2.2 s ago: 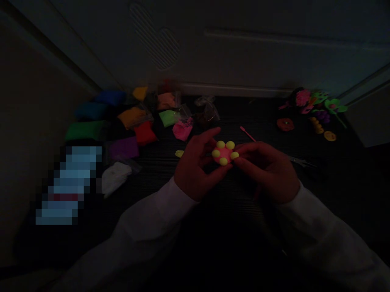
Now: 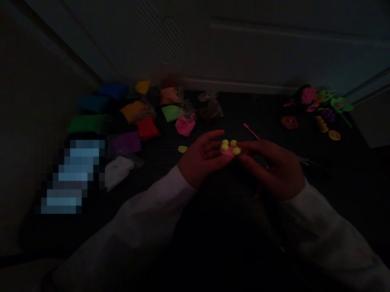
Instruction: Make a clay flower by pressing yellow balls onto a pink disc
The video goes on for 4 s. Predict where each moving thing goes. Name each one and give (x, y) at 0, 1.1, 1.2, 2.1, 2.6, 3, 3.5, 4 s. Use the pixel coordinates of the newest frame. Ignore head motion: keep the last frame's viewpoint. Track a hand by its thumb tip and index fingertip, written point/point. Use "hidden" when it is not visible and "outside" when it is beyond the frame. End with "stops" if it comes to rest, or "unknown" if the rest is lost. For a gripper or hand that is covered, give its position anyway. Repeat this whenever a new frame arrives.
pink clay flower with yellow balls: (230, 149) (230, 150) (230, 150) (233, 149) (229, 157) stops
left hand: (232, 160)/(224, 133) (234, 164)/(226, 135) (234, 165)/(227, 135) (235, 169)/(230, 133) (228, 150)/(227, 146) (229, 150)/(229, 146) (228, 150)/(227, 148) (231, 156)/(229, 148)
right hand: (244, 161)/(236, 145) (239, 163)/(232, 151) (239, 163)/(232, 150) (243, 152)/(239, 141) (241, 158)/(233, 148) stops

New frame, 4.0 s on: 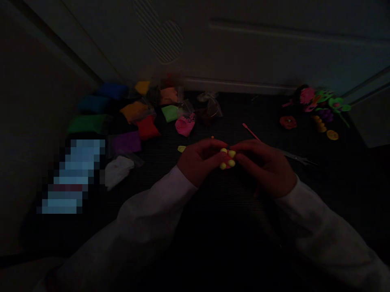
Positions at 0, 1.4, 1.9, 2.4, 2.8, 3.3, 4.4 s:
left hand: (230, 155)/(228, 147) (221, 166)/(223, 161) (214, 161)/(214, 153) (215, 161)/(216, 156) (215, 161)/(216, 156) (217, 161)/(217, 156) (220, 160)/(224, 152)
right hand: (238, 159)/(230, 150) (231, 167)/(225, 162) (235, 159)/(226, 151) (232, 161)/(225, 154) stops

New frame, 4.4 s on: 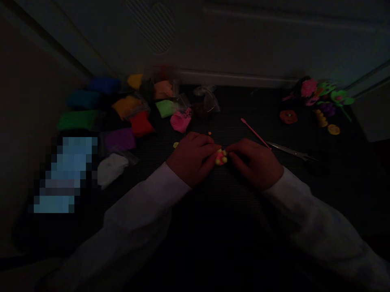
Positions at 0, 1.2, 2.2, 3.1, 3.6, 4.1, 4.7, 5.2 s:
pink clay flower with yellow balls: (221, 157) (219, 156) (230, 148) stops
small yellow clay lump: (176, 145) (178, 146) (177, 118) hidden hidden hidden (157, 139) (158, 140)
left hand: (218, 157)/(222, 149) (183, 148)/(181, 140) (189, 123)/(190, 110) (198, 131)/(203, 130) (185, 129)/(193, 140) unknown
right hand: (233, 156)/(225, 153) (223, 165)/(219, 138) (264, 128)/(262, 112) (271, 121)/(268, 112) (274, 119)/(268, 112) (277, 115)/(267, 111) (272, 119)/(263, 115) (268, 121)/(261, 115)

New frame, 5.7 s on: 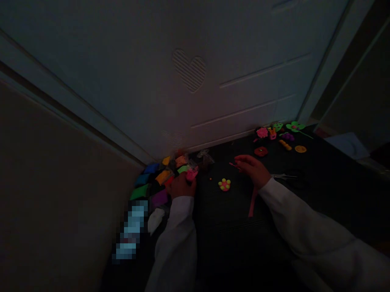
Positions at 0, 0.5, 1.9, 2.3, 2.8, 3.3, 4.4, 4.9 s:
plastic bag of pink clay: (191, 174) (214, 181) (215, 182) (219, 181) (220, 177) (219, 178) (218, 192) (216, 186)
left hand: (194, 179)/(187, 174) (217, 191)/(211, 180) (211, 182)/(210, 177) (210, 183)/(204, 175) (216, 187)/(215, 179) (215, 184)/(215, 183) (218, 189)/(218, 188) (216, 186)/(217, 186)
right hand: (237, 162)/(234, 160) (224, 182)/(221, 173) (229, 174)/(223, 174) (225, 179)/(226, 176) (223, 191)/(220, 190) (225, 183)/(220, 175) (222, 188)/(218, 189) (221, 184)/(220, 185)

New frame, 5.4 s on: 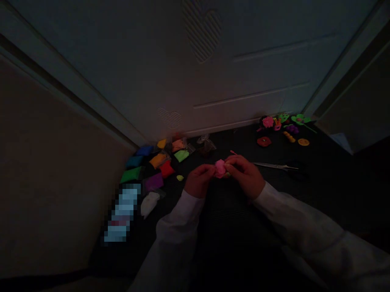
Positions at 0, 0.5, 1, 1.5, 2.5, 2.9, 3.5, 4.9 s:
plastic bag of pink clay: (221, 169) (218, 174) (219, 177) (223, 171) (226, 173) (228, 189) (226, 184) (231, 189)
left hand: (216, 170)/(216, 171) (215, 170)/(215, 172) (216, 173)/(214, 173) (220, 180)/(219, 175) (216, 175)/(216, 173) (219, 183)/(224, 188) (218, 180)/(221, 179) (227, 184)/(226, 189)
right hand: (226, 167)/(224, 167) (226, 168)/(226, 170) (226, 174)/(227, 176) (227, 166)/(230, 166) (227, 170)/(230, 166) (225, 175)/(227, 172) (224, 174)/(225, 170) (225, 172)/(227, 169)

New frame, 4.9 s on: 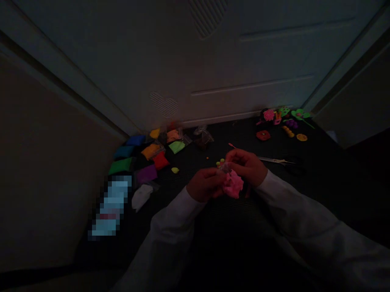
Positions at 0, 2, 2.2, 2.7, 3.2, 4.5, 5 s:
plastic bag of pink clay: (232, 182) (218, 165) (216, 163) (222, 164) (234, 172) (242, 191) (237, 181)
left hand: (228, 178)/(226, 183) (209, 164)/(216, 158) (204, 161)/(212, 154) (203, 155)/(215, 159) (217, 172)/(220, 175) (233, 195)/(237, 195) (235, 194)/(235, 181)
right hand: (225, 165)/(227, 162) (225, 168)/(226, 160) (226, 166)/(230, 160) (222, 176)/(220, 152) (243, 143)/(227, 150) (227, 167)/(231, 172) (227, 161)/(230, 166)

